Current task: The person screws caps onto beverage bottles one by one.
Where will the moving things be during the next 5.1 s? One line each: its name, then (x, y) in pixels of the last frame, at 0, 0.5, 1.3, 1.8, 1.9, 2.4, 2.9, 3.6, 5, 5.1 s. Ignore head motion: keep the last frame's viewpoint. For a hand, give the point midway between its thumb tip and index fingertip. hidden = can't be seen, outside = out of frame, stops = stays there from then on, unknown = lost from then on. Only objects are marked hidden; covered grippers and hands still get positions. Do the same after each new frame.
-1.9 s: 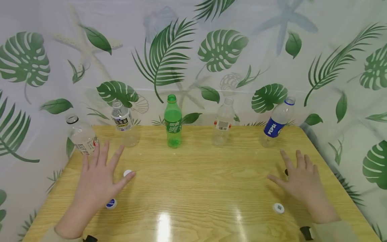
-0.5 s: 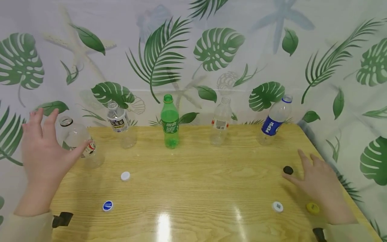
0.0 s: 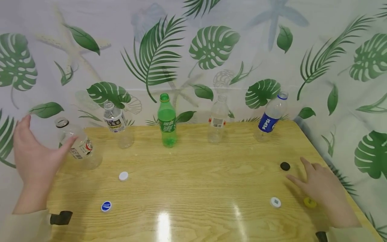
left hand: (71, 124) (69, 130) (84, 137) (89, 138) (89, 138) (92, 137) (92, 138) (94, 138) (92, 135) (92, 135)
right hand: (292, 163) (291, 171) (270, 187) (269, 194) stops

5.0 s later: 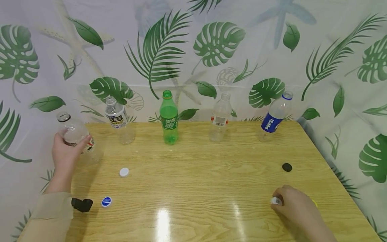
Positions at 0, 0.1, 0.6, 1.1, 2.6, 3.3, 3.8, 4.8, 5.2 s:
clear bottle with white label and black neck ring: (79, 138) (79, 138) (81, 138) (95, 133) (164, 131) (179, 142) (185, 149) (187, 155) (187, 155)
white bottle cap with QR code: (276, 201) (276, 201) (275, 201) (275, 201) (275, 201) (275, 201) (275, 201) (275, 200) (271, 192)
left hand: (93, 131) (93, 131) (96, 131) (108, 125) (176, 130) (190, 139) (195, 143) (199, 149) (199, 148)

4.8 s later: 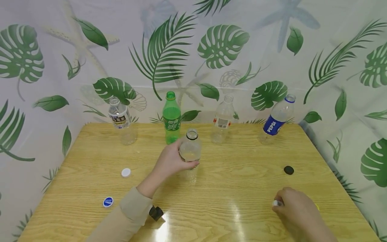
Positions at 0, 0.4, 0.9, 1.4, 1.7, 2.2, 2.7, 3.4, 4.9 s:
white bottle cap with QR code: (276, 203) (273, 194) (264, 175) (247, 159) (240, 150) (225, 137) (208, 130) (191, 134) (192, 132)
right hand: (272, 200) (273, 192) (262, 174) (247, 157) (241, 149) (229, 136) (213, 129) (200, 133) (197, 134)

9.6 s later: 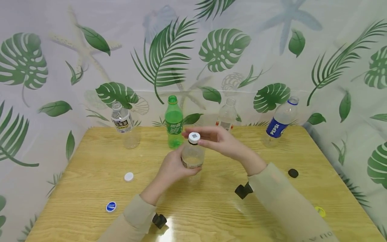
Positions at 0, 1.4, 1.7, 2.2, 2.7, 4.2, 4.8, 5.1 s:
clear bottle with white label and black neck ring: (192, 161) (192, 161) (193, 161) (193, 162) (189, 162) (163, 151) (160, 149) (160, 149)
white bottle cap with QR code: (194, 137) (194, 137) (194, 138) (194, 138) (190, 140) (160, 125) (155, 126) (155, 125)
left hand: (204, 155) (204, 155) (204, 154) (199, 154) (195, 156) (170, 145) (167, 145) (167, 145)
right hand: (197, 135) (200, 138) (201, 146) (201, 149) (198, 151) (174, 137) (171, 136) (171, 137)

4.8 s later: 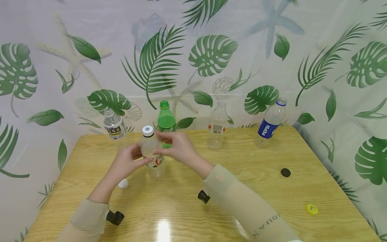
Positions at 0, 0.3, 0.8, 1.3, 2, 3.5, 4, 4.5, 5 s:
left hand: (160, 149) (160, 149) (160, 149) (160, 150) (154, 146) (120, 112) (115, 113) (121, 118) (125, 125)
right hand: (164, 140) (164, 141) (164, 141) (166, 141) (182, 141) (238, 139) (250, 140) (261, 143) (271, 150)

